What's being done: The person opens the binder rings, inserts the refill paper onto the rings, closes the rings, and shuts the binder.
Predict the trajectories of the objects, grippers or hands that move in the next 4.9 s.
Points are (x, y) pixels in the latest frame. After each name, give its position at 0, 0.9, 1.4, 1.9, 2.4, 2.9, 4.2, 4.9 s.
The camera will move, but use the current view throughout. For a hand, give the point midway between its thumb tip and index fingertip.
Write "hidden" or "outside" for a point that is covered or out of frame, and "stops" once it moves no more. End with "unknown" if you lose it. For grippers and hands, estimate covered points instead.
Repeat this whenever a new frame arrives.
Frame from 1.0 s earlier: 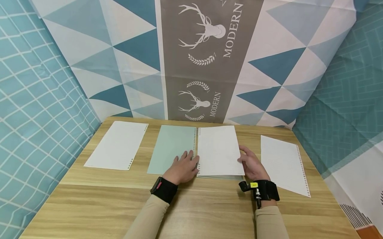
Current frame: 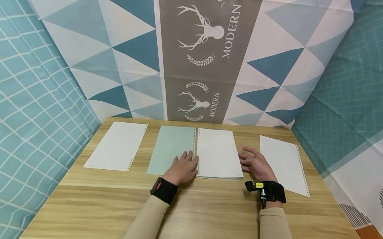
white refill sheet with a full row of holes: (282, 163) (282, 163) (282, 163) (285, 162) (295, 150) hidden (272, 154) (265, 146)
left hand: (195, 166) (195, 165) (197, 162) (202, 162) (222, 172) (226, 178) (222, 177) (203, 159)
right hand: (242, 154) (263, 164) (265, 165) (273, 162) (314, 151) unknown

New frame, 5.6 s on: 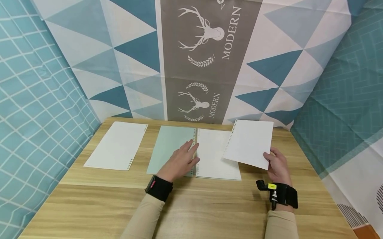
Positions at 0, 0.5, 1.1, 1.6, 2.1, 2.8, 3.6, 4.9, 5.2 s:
white refill sheet with a full row of holes: (250, 143) (238, 140) (228, 140) (223, 141) (221, 142) (218, 145) stops
right hand: (263, 149) (253, 146) (243, 145) (238, 145) (236, 144) (234, 144) stops

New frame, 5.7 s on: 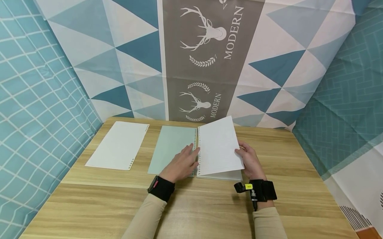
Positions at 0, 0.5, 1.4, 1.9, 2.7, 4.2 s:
white refill sheet with a full row of holes: (218, 147) (219, 148) (219, 149) (219, 149) (219, 152) (218, 156)
right hand: (233, 146) (233, 146) (234, 146) (236, 148) (236, 152) (247, 154)

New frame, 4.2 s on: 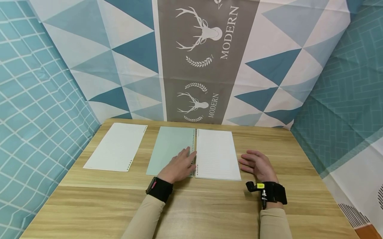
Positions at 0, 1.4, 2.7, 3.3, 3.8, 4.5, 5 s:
white punched refill sheet: (117, 147) (117, 147) (116, 141) (117, 143) (126, 145) (127, 143) (143, 150)
left hand: (192, 160) (168, 156) (95, 152) (90, 152) (94, 151) (96, 150) (101, 147)
right hand: (245, 154) (152, 146) (102, 162) (106, 167) (105, 167) (112, 150) (149, 138)

